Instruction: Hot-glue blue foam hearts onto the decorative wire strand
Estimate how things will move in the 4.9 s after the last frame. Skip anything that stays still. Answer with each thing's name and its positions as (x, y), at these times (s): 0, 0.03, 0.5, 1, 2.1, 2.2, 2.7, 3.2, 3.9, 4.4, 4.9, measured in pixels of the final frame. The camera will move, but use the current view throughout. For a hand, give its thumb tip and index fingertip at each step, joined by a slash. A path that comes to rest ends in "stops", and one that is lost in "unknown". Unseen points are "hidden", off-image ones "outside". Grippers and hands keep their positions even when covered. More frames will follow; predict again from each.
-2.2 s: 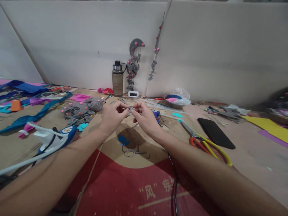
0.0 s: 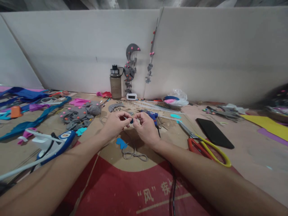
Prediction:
small blue foam heart: (132, 121) (132, 121) (132, 121) (132, 122) (132, 122) (132, 122) (132, 122) (130, 119) (124, 111) stops
left hand: (131, 119)/(132, 121) (131, 119)/(132, 121) (132, 119)/(135, 119) (132, 120)/(132, 122) (130, 121)/(133, 121) (130, 121)/(133, 122) (131, 120)/(132, 122) (130, 118)/(130, 120) (125, 109)/(123, 110) (122, 106)/(120, 107) (123, 107)/(122, 109)
right hand: (135, 119)/(134, 120) (135, 119)/(134, 120) (135, 119)/(134, 120) (134, 120)/(134, 122) (135, 120)/(134, 121) (135, 120)/(134, 121) (134, 120)/(133, 119) (134, 120)/(134, 121) (132, 120)/(131, 124) (147, 112)/(150, 113) (150, 118)/(151, 119)

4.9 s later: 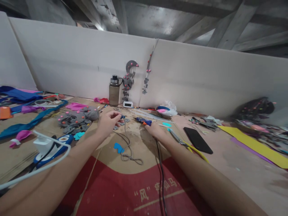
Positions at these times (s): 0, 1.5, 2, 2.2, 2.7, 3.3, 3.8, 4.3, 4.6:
blue hot glue gun: (145, 122) (137, 116) (136, 117) stops
small blue foam heart: (123, 117) (120, 114) stops
left hand: (123, 114)/(122, 116) (120, 112)/(118, 113) (119, 111)/(117, 111) (120, 111)/(118, 112) stops
right hand: (145, 125)/(146, 126) (134, 123)/(133, 121) (134, 125)/(133, 122) (133, 125)/(132, 122) (133, 126)/(132, 123) stops

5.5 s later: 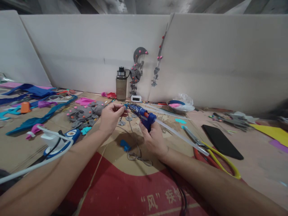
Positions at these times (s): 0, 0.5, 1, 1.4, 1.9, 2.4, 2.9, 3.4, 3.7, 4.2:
blue hot glue gun: (144, 113) (145, 113) (149, 111) (151, 111) (152, 115) (146, 117) (161, 119) stops
small blue foam heart: (126, 107) (126, 106) (124, 105) (129, 108) (133, 111) (133, 112) (136, 115) stops
left hand: (126, 106)/(124, 108) (126, 106)/(124, 108) (124, 105)/(122, 107) (126, 110)/(127, 110) (129, 114)/(131, 114) (131, 112)/(131, 113) (134, 114)/(133, 115) (137, 113)/(134, 113) stops
right hand: (141, 123)/(140, 119) (141, 122)/(140, 117) (144, 118)/(144, 115) (148, 115)/(150, 117) (147, 118)/(149, 122) (146, 116)/(148, 119) (138, 118)/(140, 117) (139, 116)/(139, 119) stops

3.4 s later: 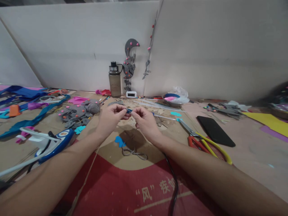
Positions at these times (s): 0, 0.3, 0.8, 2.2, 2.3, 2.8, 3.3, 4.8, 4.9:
left hand: (129, 109)/(127, 109) (129, 109)/(127, 110) (129, 109)/(127, 111) (130, 109)/(128, 110) (130, 109)/(128, 110) (130, 111)/(129, 112) (130, 111)/(129, 113) (132, 113)/(131, 115) (132, 113)/(130, 117)

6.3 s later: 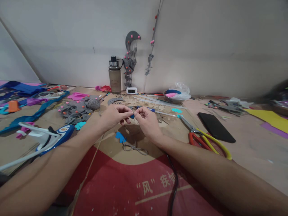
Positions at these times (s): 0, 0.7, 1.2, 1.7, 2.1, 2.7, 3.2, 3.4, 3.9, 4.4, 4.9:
blue hot glue gun: (151, 110) (151, 110) (151, 110) (151, 110) (151, 110) (143, 111) (146, 109) (147, 100) (140, 101) (137, 102) (136, 103)
small blue foam heart: (133, 116) (131, 113) (133, 115) (127, 110) (119, 102) (115, 97) (116, 98) (117, 99) stops
grey yarn strand: (135, 148) (135, 148) (135, 148) (134, 149) (118, 115) (132, 148) stops
left hand: (135, 112)/(133, 115) (133, 110)/(131, 114) (135, 112)/(135, 114) (127, 108)/(128, 110) (119, 99)/(118, 102) (114, 95)/(113, 97) (115, 96)/(114, 98) (116, 97)/(115, 99) (118, 99)/(117, 100) stops
right hand: (135, 112)/(135, 115) (135, 111)/(135, 114) (135, 111)/(136, 115) (133, 113)/(132, 112) (121, 132)/(117, 131) (142, 113)/(149, 111) (148, 114)/(149, 116) (144, 109)/(144, 109) (136, 111)/(135, 108) (134, 114)/(135, 109) (134, 114)/(133, 109)

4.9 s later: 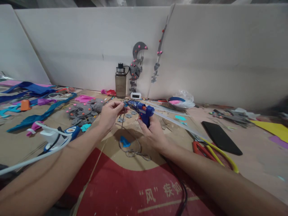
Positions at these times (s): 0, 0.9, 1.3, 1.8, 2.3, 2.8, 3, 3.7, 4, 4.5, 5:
blue hot glue gun: (143, 109) (142, 109) (143, 109) (144, 109) (142, 110) (144, 110) (144, 110) (144, 110) (144, 110) (143, 111) (152, 107)
right hand: (140, 119)/(139, 114) (139, 120)/(139, 115) (140, 120)/(140, 116) (140, 119)/(140, 116) (139, 121)/(139, 117) (140, 120)/(140, 116) (140, 120)/(140, 116) (140, 120)/(139, 117) (140, 120)/(140, 117) (139, 121)/(139, 118) (148, 113)/(148, 111)

